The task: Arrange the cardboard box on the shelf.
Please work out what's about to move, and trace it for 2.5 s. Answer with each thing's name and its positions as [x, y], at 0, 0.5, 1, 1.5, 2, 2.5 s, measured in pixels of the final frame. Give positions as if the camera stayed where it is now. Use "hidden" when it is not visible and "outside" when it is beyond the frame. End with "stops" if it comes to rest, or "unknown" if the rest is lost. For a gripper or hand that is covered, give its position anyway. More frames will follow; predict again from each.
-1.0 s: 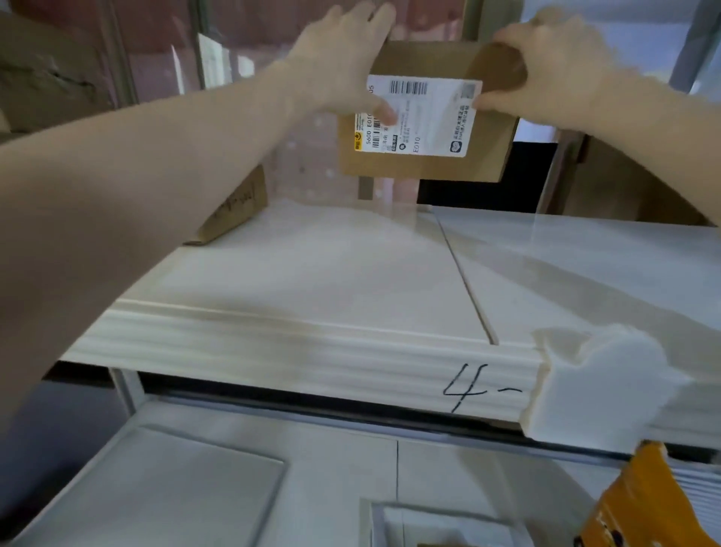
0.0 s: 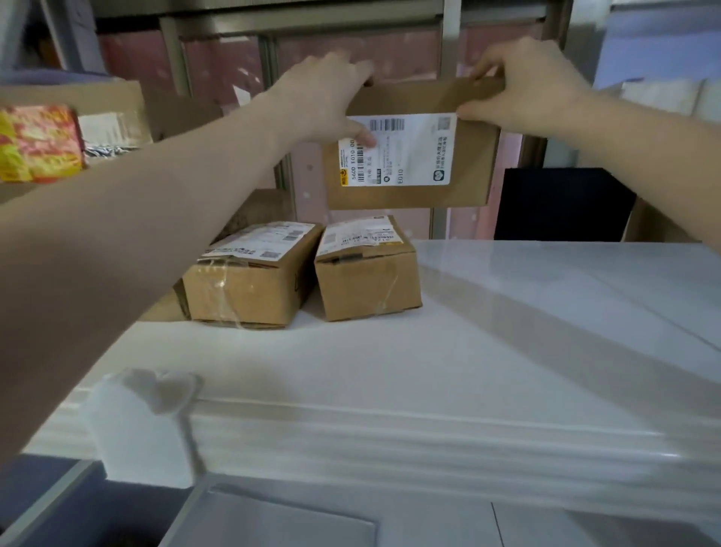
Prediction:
flat cardboard box with white shipping label: hidden [343, 176] [345, 199] stops
small taped cardboard box with white label: [252, 274] [252, 274] [252, 274] [252, 274] [260, 281] [269, 279]

